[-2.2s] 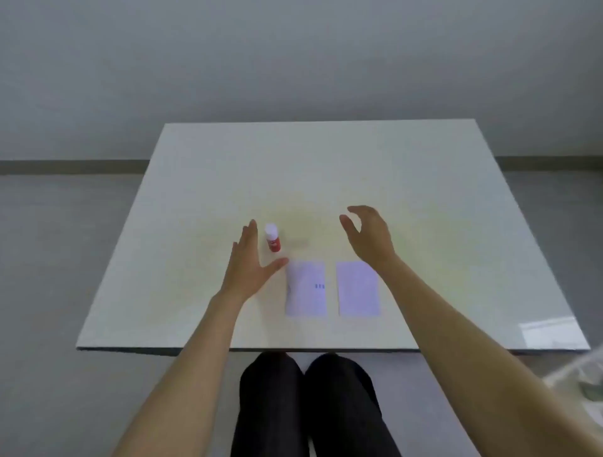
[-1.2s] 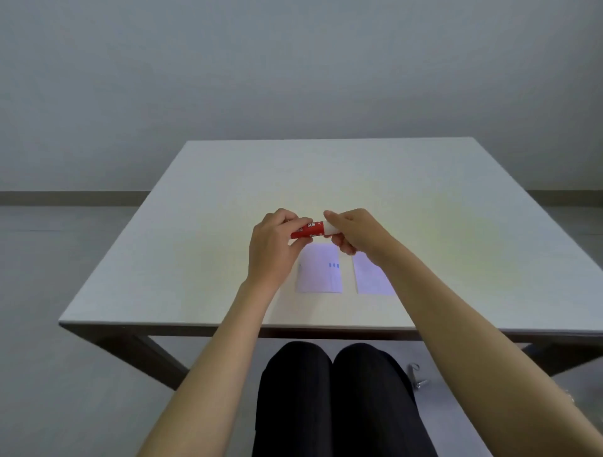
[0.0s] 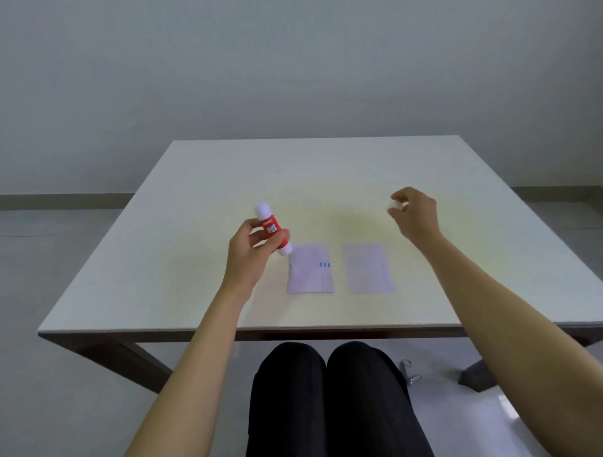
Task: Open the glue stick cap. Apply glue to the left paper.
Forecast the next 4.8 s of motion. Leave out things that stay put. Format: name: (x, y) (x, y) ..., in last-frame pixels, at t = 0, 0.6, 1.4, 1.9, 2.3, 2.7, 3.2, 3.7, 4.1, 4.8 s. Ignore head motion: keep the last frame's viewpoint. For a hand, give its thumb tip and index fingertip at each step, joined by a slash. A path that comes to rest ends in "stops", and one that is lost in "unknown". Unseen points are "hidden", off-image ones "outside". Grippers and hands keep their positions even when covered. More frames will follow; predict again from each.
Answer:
red and white glue stick: (273, 228) (297, 221) (311, 228) (316, 222) (327, 236) (306, 267) (315, 275) (336, 266) (354, 268) (347, 241)
small white glue cap: (395, 205) (408, 222) stops
left hand: (282, 234)/(276, 227) (303, 215)/(300, 210) (317, 224)/(316, 217) (324, 224)/(323, 205) (299, 275)/(294, 232) (301, 279)/(297, 238) (302, 281)/(294, 237) (301, 283)/(294, 238) (300, 283)/(294, 238) (297, 251)/(287, 220)
right hand: (394, 209)/(394, 199) (316, 236)/(315, 220) (336, 221)/(332, 258) (329, 215)/(315, 224) (327, 236)/(322, 230) (303, 269)/(297, 266) (309, 281)/(301, 277) (328, 269)/(320, 261) (347, 271)/(338, 263) (351, 243)/(343, 243)

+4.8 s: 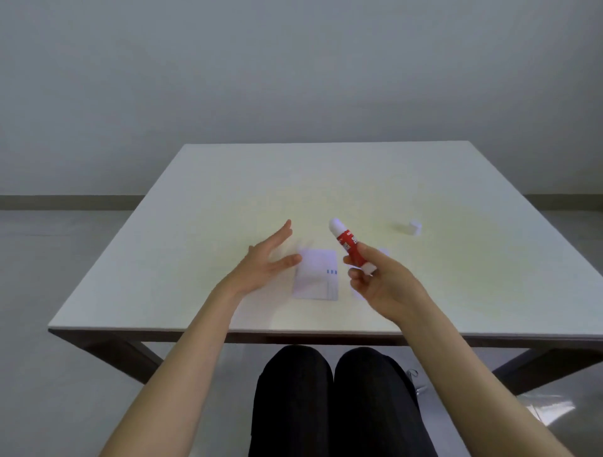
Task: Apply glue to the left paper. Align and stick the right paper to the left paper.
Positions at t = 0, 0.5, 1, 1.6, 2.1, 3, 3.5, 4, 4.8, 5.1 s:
red and white glue stick: (351, 245) (277, 203) (267, 215) stops
paper slip with printed text: (316, 274) (316, 274) (316, 274) (310, 288) (338, 258) (373, 253) (374, 266) (374, 268) (351, 267) (341, 268)
left hand: (301, 254)/(292, 224) (281, 198)/(278, 196) (266, 213)/(263, 210) (267, 208)/(231, 181) (274, 215)/(279, 222) (350, 259)/(353, 260) (350, 272)/(351, 274) (352, 274)/(351, 277) (342, 282)/(337, 248) (331, 282)/(326, 243)
right hand: (356, 247)/(347, 247) (311, 244)/(314, 236) (302, 278)/(298, 268) (289, 331)/(310, 317) (352, 251)/(348, 256) (393, 266)/(395, 271) (394, 282)/(402, 289) (395, 284)/(399, 290) (372, 278)/(372, 279) (352, 265)/(356, 255)

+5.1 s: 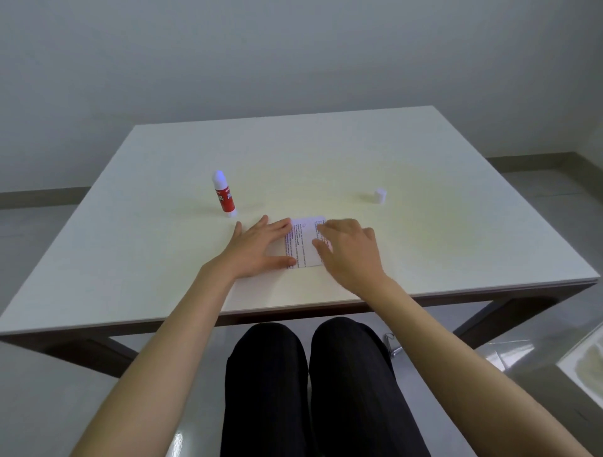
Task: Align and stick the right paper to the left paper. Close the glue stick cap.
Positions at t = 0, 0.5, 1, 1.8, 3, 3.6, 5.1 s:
red and white glue stick: (224, 195) (224, 195) (224, 195) (224, 195) (224, 195) (265, 175) (280, 170)
left hand: (298, 258)/(292, 219) (297, 260)/(292, 218) (298, 261)/(291, 218) (297, 262)/(290, 218) (231, 204)/(200, 192) (273, 173)/(274, 172) (286, 165)/(289, 165)
right hand: (317, 238)/(322, 228) (298, 254)/(306, 222) (291, 267)/(284, 234) (320, 258)/(322, 226) (324, 239)/(319, 207) (305, 181)/(282, 211) (297, 195)/(304, 192)

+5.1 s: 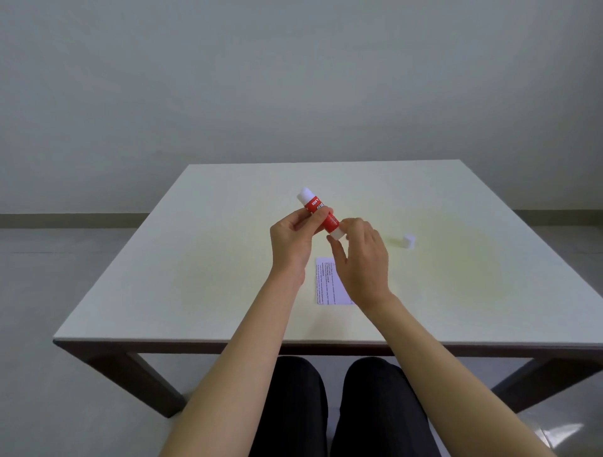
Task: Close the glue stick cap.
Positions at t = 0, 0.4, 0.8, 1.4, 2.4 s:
red and white glue stick: (321, 213) (299, 226) (311, 231) (318, 242) (275, 234)
small white glue cap: (409, 241) (385, 231) (356, 219) (338, 238) (272, 220)
left hand: (327, 208)/(329, 209) (305, 233)/(304, 225) (319, 238)/(318, 223) (330, 247)/(328, 235) (287, 234)/(271, 233)
right hand: (333, 236)/(341, 233) (401, 242)/(402, 225) (356, 222)/(354, 213) (333, 221)/(352, 240) (373, 233)/(367, 263)

